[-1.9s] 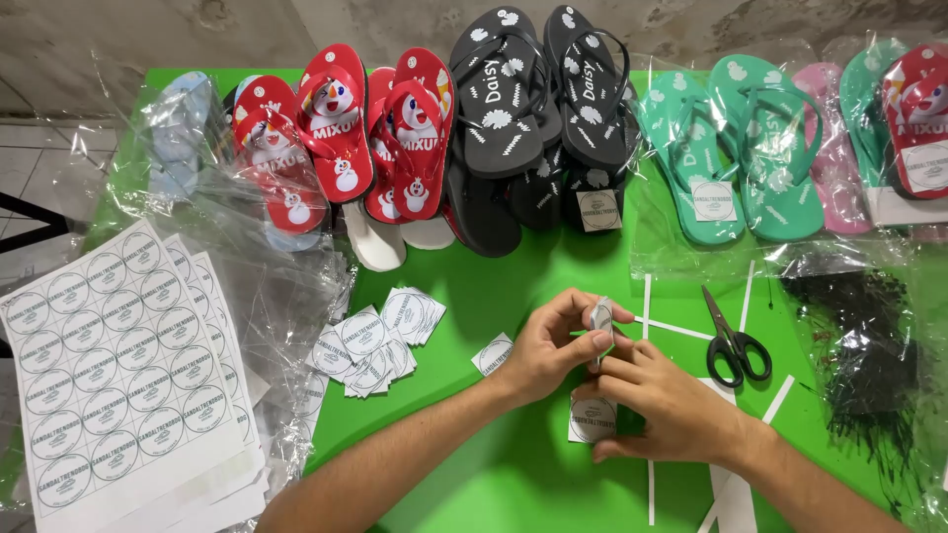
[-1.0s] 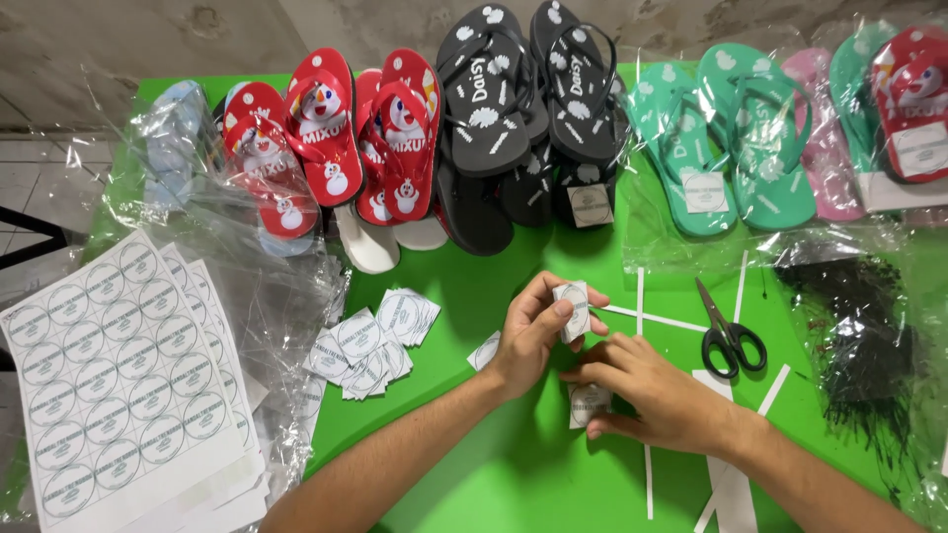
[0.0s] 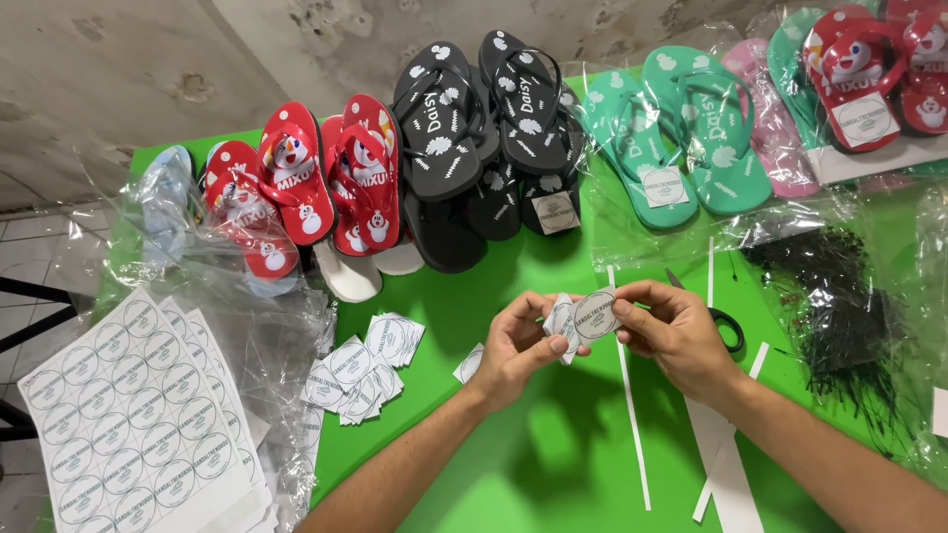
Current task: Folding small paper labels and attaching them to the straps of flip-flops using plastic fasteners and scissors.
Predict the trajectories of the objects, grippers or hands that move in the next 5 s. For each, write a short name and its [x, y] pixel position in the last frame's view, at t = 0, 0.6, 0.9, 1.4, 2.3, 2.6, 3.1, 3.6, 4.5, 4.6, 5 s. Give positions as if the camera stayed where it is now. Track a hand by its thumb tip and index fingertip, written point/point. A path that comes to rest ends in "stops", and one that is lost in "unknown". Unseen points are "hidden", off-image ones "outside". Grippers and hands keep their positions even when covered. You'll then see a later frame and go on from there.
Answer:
small stack of paper labels: [563, 329] [581, 337] [581, 335] [582, 347] [555, 333] [553, 334] [545, 324] [559, 328] [560, 336] [559, 338] [509, 292]
square paper label: [555, 213] [555, 213] [555, 213] [555, 213] [555, 213] [550, 211] [553, 237] [573, 318] hidden hidden hidden
left hand: [567, 340]/[552, 328] [582, 348]/[572, 333] [585, 343]/[577, 333] [591, 348]/[586, 339] [560, 326]/[558, 328] [561, 330]/[557, 332] [540, 308]/[551, 316] [544, 305]/[566, 311] [564, 333]/[561, 330] [568, 336]/[563, 335] [494, 288]/[508, 287]
right hand: [618, 306]/[608, 302] [597, 329]/[604, 316] [596, 334]/[602, 326] [575, 369]/[584, 349] [568, 260]/[562, 240] [533, 249]/[539, 221] [576, 241]/[556, 226] [580, 312]/[569, 323] [561, 352]/[562, 341] [559, 357]/[563, 347] [573, 340]/[591, 321]

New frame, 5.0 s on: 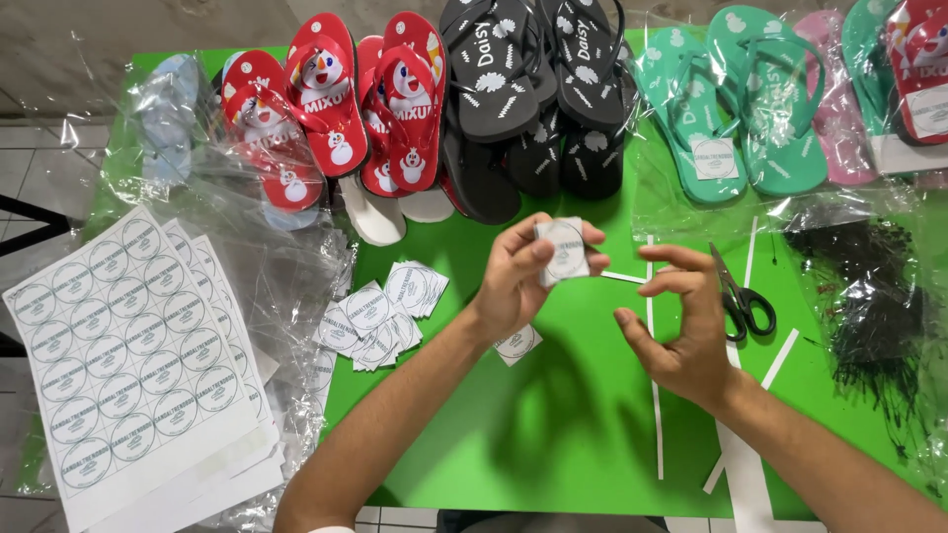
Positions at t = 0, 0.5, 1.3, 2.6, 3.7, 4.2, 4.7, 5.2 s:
small stack of paper labels: [563, 250] [553, 258] [565, 277] [598, 322] [542, 467] [528, 517] [527, 505] [529, 497]
square paper label: [517, 343] [537, 346] [569, 353] hidden hidden hidden hidden hidden
loose bunch of paper labels: [367, 326] [367, 326] [367, 326] [367, 326] [367, 326] [354, 335] [370, 343] [397, 345]
left hand: [550, 244]/[559, 246] [537, 247]/[558, 253] [550, 265]/[568, 274] [625, 328]/[611, 333] [526, 469]/[538, 466] [513, 521]/[514, 517] [511, 511]/[513, 504] [515, 502]/[520, 498]
right hand: [620, 308]/[644, 290] [558, 377]/[550, 369] [568, 369]/[553, 343] [593, 338]/[604, 297] [418, 337]/[394, 320] [342, 355]/[342, 298] [380, 378]/[351, 319] [396, 379]/[384, 333]

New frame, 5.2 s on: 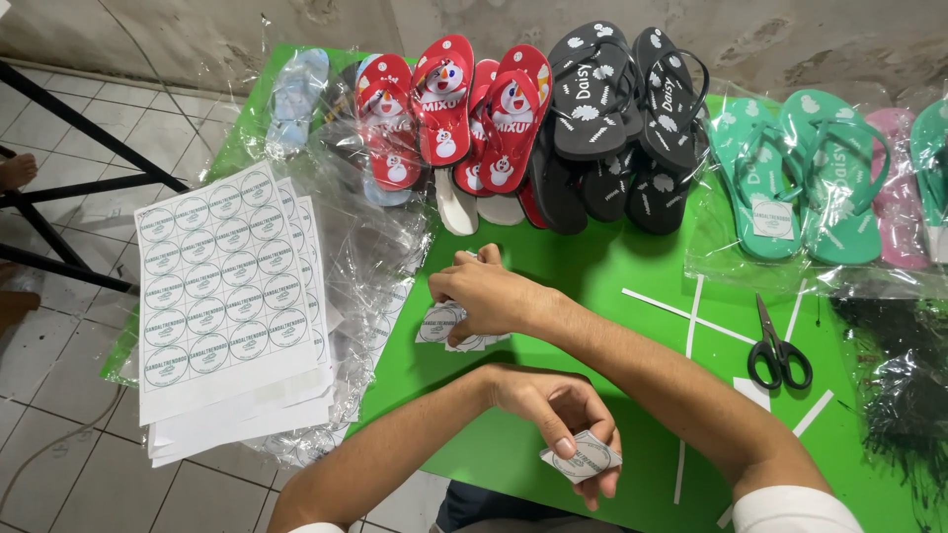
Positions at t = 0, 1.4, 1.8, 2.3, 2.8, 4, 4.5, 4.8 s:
small stack of paper labels: [581, 457] [617, 320] [627, 290] [632, 299] [628, 294] [633, 295] [648, 295] [648, 293]
loose bunch of paper labels: [456, 326] [687, 277] [695, 283] [687, 294] [681, 293] [686, 292] [697, 283] [699, 279]
left hand: [570, 457]/[569, 460] [620, 317]/[617, 323] [628, 271]/[632, 279] [636, 288]/[639, 296] [634, 286]/[633, 293] [657, 315]/[629, 284] [665, 322]/[666, 264] [664, 316]/[665, 256]
right hand: [453, 353]/[453, 309] [676, 256]/[683, 260] [692, 261]/[695, 262] [681, 269]/[696, 271] [665, 272]/[687, 267] [670, 269]/[691, 269] [705, 259]/[708, 259] [700, 256]/[711, 258]

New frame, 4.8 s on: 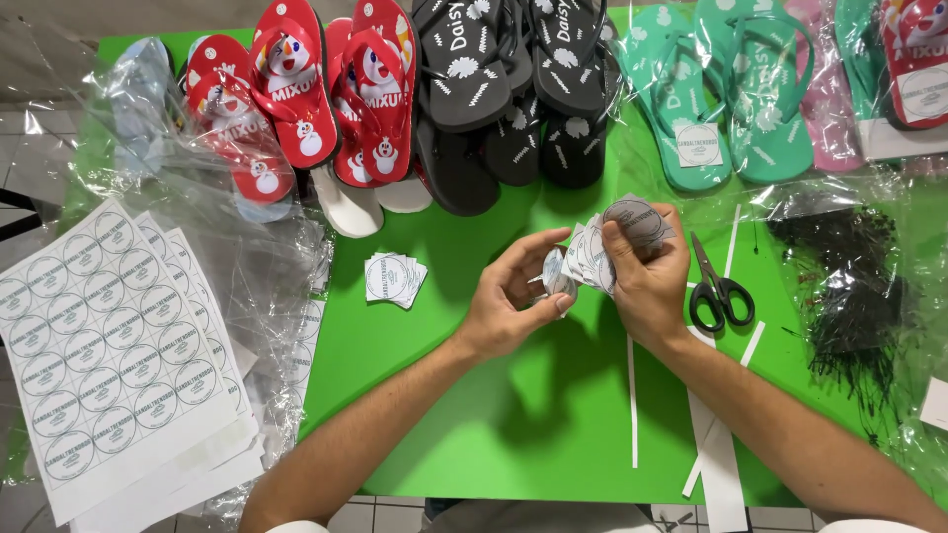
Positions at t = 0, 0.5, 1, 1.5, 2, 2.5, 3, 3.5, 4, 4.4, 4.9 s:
small stack of paper labels: [555, 275] [533, 278] [530, 275] [525, 272] [530, 276] [512, 259] [503, 264] [518, 273] [523, 271] [516, 267] [514, 268]
loose bunch of paper labels: [613, 243] [605, 247] [601, 255] [587, 256] [594, 256] [570, 286] [555, 294] [583, 266] [586, 264] [579, 273] [574, 275]
left hand: [576, 300]/[568, 229] [544, 271]/[559, 224] [562, 280]/[552, 237] [560, 269]/[545, 236] [508, 246]/[534, 224] [525, 247]/[515, 214] [485, 232]/[501, 215] [514, 240]/[528, 227] [511, 239]/[522, 226] [515, 249]/[522, 230] [501, 241]/[522, 218]
right hand: [606, 221]/[619, 220] [596, 225]/[612, 223] [591, 234]/[612, 239] [565, 252]/[585, 232] [577, 239]/[594, 235] [545, 275]/[569, 272] [536, 287]/[552, 280] [577, 245]/[587, 243] [573, 238]/[590, 243] [563, 260]/[588, 264] [562, 259]/[582, 263]

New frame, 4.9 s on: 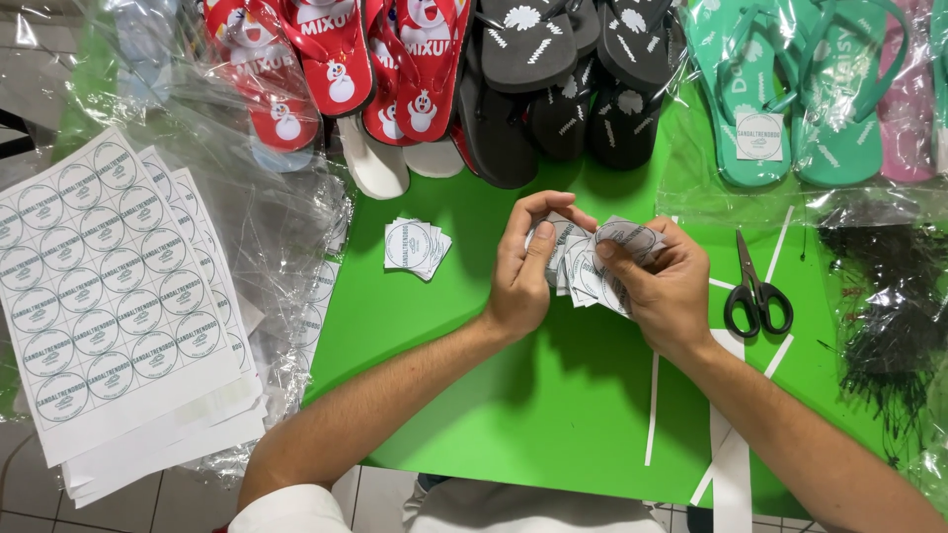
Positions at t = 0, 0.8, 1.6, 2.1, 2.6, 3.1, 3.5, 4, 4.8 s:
small stack of paper labels: [554, 252] [563, 251] [562, 252] [551, 251] [557, 258] [551, 248] [559, 250] [553, 254] [577, 261]
loose bunch of paper labels: [612, 264] [620, 254] [620, 258] [636, 256] [636, 254] [623, 257] [622, 264] [621, 263] [663, 232]
left hand: [544, 221]/[570, 198] [564, 234]/[585, 200] [568, 242]/[583, 199] [517, 209]/[562, 194] [590, 264]/[587, 196] [572, 253]/[586, 193] [547, 233]/[586, 222] [511, 215]/[568, 228] [569, 239]/[592, 220]
right hand: [601, 245]/[622, 252] [615, 234]/[632, 244] [608, 235]/[628, 244] [626, 230]/[644, 234] [628, 229]/[646, 236] [607, 238]/[628, 243] [596, 245]/[619, 247] [599, 246]/[626, 251] [652, 211]/[671, 223]

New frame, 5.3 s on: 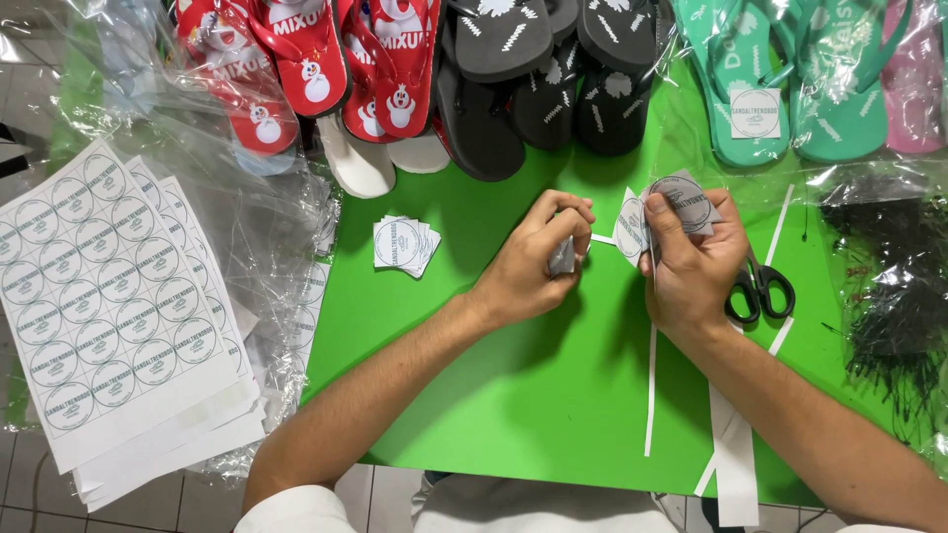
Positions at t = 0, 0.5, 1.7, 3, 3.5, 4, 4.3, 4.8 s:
loose bunch of paper labels: [664, 216] [663, 216] [658, 218] [654, 217] [658, 217] [650, 218] [635, 232] [602, 261]
left hand: [574, 261]/[578, 250] [583, 252]/[601, 234] [562, 280]/[584, 240] [559, 243]/[576, 207] [583, 277]/[571, 261] [579, 265]/[582, 219] [605, 279]/[589, 205] [589, 325]/[589, 211]
right hand: [656, 193]/[674, 208] [653, 191]/[671, 203] [646, 195]/[666, 207] [632, 199]/[655, 206] [640, 195]/[662, 206] [632, 197]/[655, 206] [618, 213]/[645, 219] [572, 260]/[604, 257]

